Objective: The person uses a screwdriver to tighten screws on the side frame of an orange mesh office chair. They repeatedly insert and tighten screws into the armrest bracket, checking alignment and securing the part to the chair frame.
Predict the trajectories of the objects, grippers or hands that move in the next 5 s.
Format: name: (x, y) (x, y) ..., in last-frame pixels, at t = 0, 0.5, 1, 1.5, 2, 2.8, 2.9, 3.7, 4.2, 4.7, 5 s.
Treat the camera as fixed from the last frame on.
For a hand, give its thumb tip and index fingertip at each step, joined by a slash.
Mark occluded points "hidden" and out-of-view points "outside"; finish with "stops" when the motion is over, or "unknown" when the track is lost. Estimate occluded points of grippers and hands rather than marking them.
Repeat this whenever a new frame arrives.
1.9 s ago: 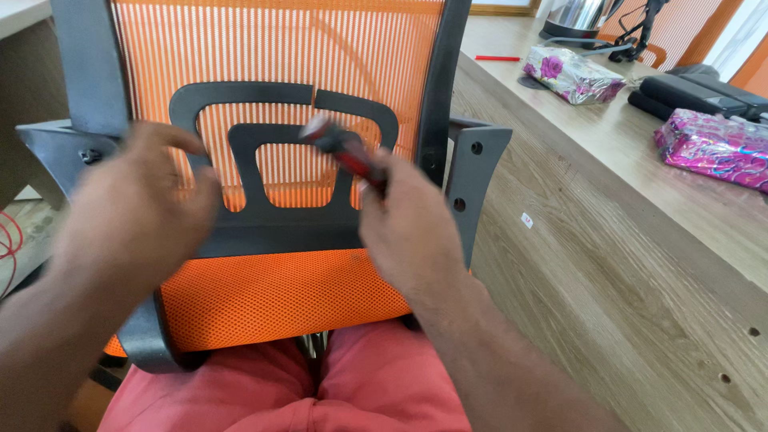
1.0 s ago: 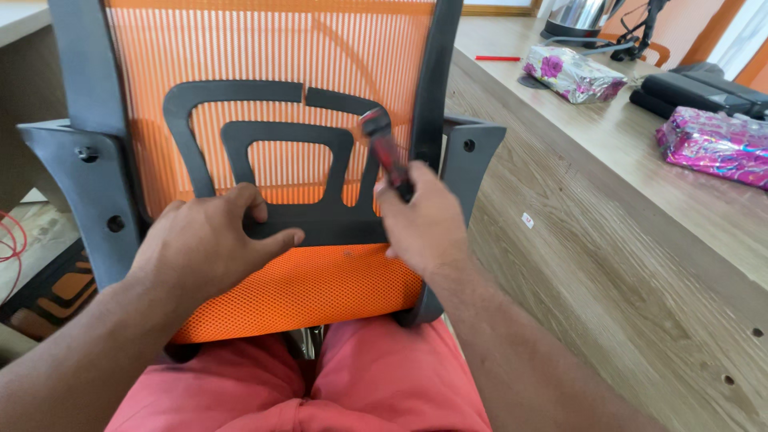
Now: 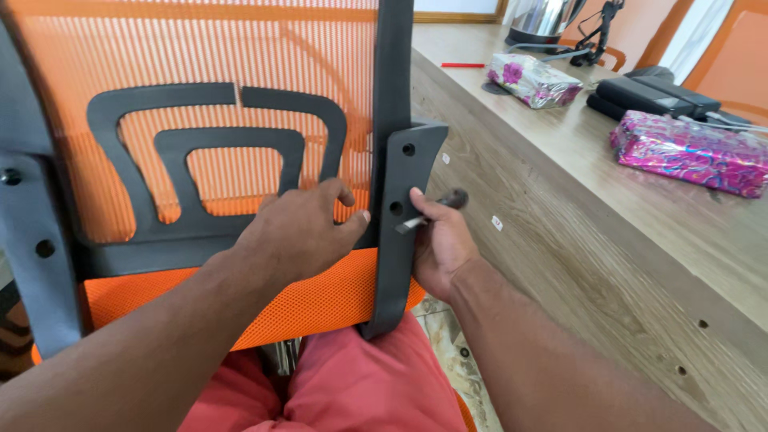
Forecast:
red and black screwdriver: (430, 215) (435, 216) (436, 217) (440, 215) (437, 214) (440, 211) (441, 209) (430, 233) (427, 231) (448, 206) (440, 216)
orange mesh office chair: (228, 186) (247, 181) (251, 177) (255, 174) (253, 174) (261, 173) (259, 172) (258, 179) (263, 177) stops
left hand: (361, 218)/(337, 201) (389, 216)/(342, 231) (392, 211)/(338, 224) (363, 178)/(374, 171) (370, 203)/(366, 192) (375, 178)/(371, 206) (370, 181)/(365, 209) (341, 228)/(334, 230) (334, 229)/(330, 232) (326, 234)/(313, 242) (323, 238)/(307, 243)
right hand: (415, 188)/(396, 200) (416, 192)/(391, 214) (417, 188)/(394, 212) (420, 185)/(398, 205) (417, 187)/(397, 209) (421, 181)/(398, 204) (419, 183)/(402, 197) (405, 200)/(394, 202) (401, 198)/(386, 198) (436, 173)/(391, 171) (430, 181)/(394, 178)

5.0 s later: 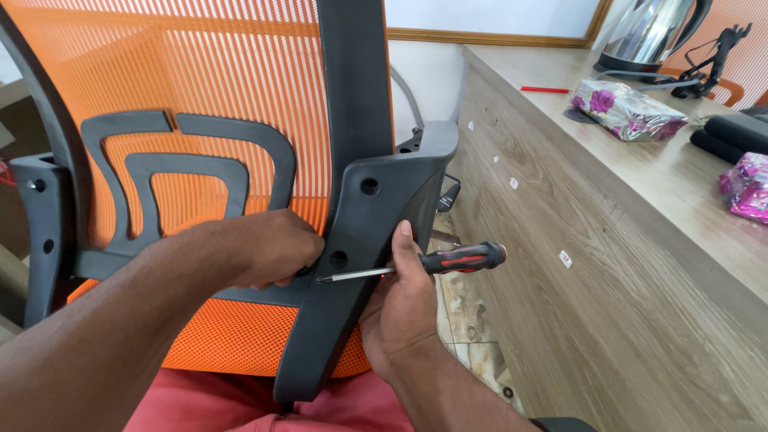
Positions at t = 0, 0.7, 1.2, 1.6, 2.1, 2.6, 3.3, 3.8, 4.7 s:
left hand: (294, 272)/(276, 275) (289, 276)/(275, 282) (288, 274)/(294, 273) (301, 267)/(301, 267) (325, 177)/(323, 179) (361, 187)/(356, 176) (350, 202)/(329, 192) (355, 211)/(340, 200) (359, 193)/(310, 189)
right hand: (408, 226)/(374, 216) (406, 222)/(367, 226) (405, 224)/(363, 225) (402, 226)/(364, 224) (402, 223)/(367, 229) (400, 221)/(363, 226) stops

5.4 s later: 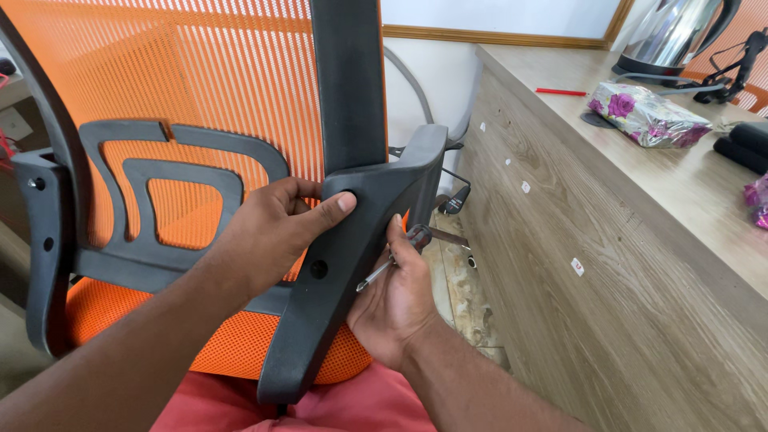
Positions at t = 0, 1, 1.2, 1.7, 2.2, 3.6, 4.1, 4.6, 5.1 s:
left hand: (351, 199)/(330, 207) (349, 215)/(343, 195) (347, 210)/(337, 197) (337, 193)/(335, 208) (353, 204)/(340, 216) (344, 195)/(337, 200) (348, 184)/(331, 206) (346, 188)/(331, 198) (351, 193)/(335, 190)
right hand: (399, 214)/(341, 211) (399, 208)/(333, 214) (400, 213)/(336, 217) (404, 213)/(342, 215) (404, 213)/(340, 216) (407, 219)/(331, 225) (403, 218)/(331, 227) (398, 214)/(344, 216) (400, 215)/(347, 215)

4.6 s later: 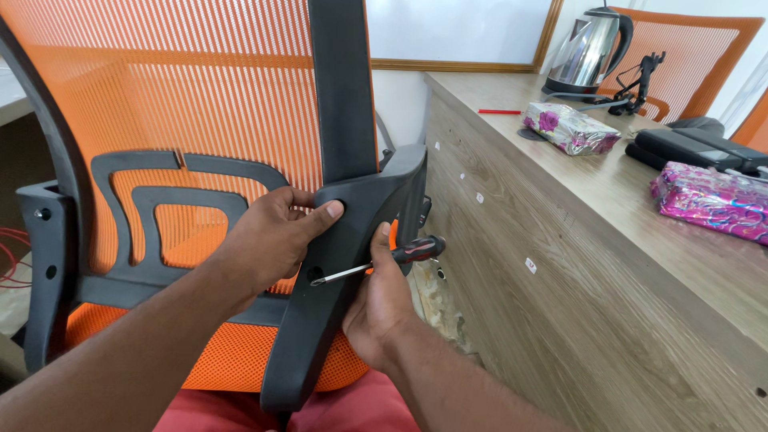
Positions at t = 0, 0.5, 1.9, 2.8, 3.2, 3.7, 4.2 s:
left hand: (340, 203)/(322, 215) (344, 208)/(325, 207) (337, 223)/(336, 209) (345, 224)/(334, 213) (341, 222)/(333, 211) (337, 229)/(320, 207) (342, 226)/(330, 215)

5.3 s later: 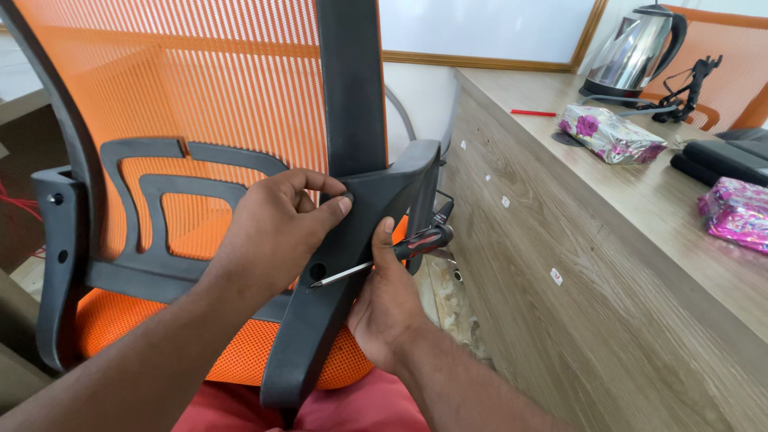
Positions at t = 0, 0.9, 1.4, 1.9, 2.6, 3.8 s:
left hand: (341, 206)/(334, 203) (337, 214)/(326, 205) (339, 215)/(324, 225) (349, 210)/(319, 227) (327, 232)/(333, 207) (329, 217)/(337, 205)
right hand: (391, 220)/(340, 224) (392, 226)/(335, 229) (389, 229)/(331, 233) (391, 229)/(337, 237) (389, 228)/(334, 240) (389, 230)/(342, 237)

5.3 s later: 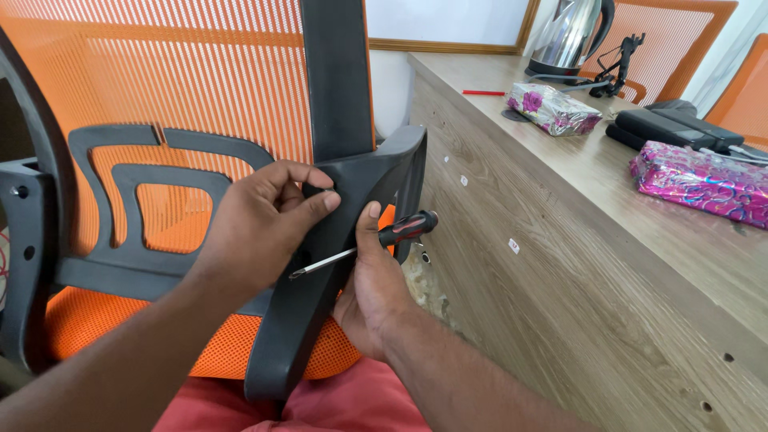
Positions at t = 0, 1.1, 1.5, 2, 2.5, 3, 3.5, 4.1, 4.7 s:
left hand: (331, 201)/(324, 193) (338, 209)/(316, 196) (322, 196)/(307, 184) (324, 193)/(306, 182) (331, 192)/(302, 188) (340, 200)/(307, 170) (326, 203)/(326, 185) (337, 198)/(339, 188) (331, 188)/(314, 188)

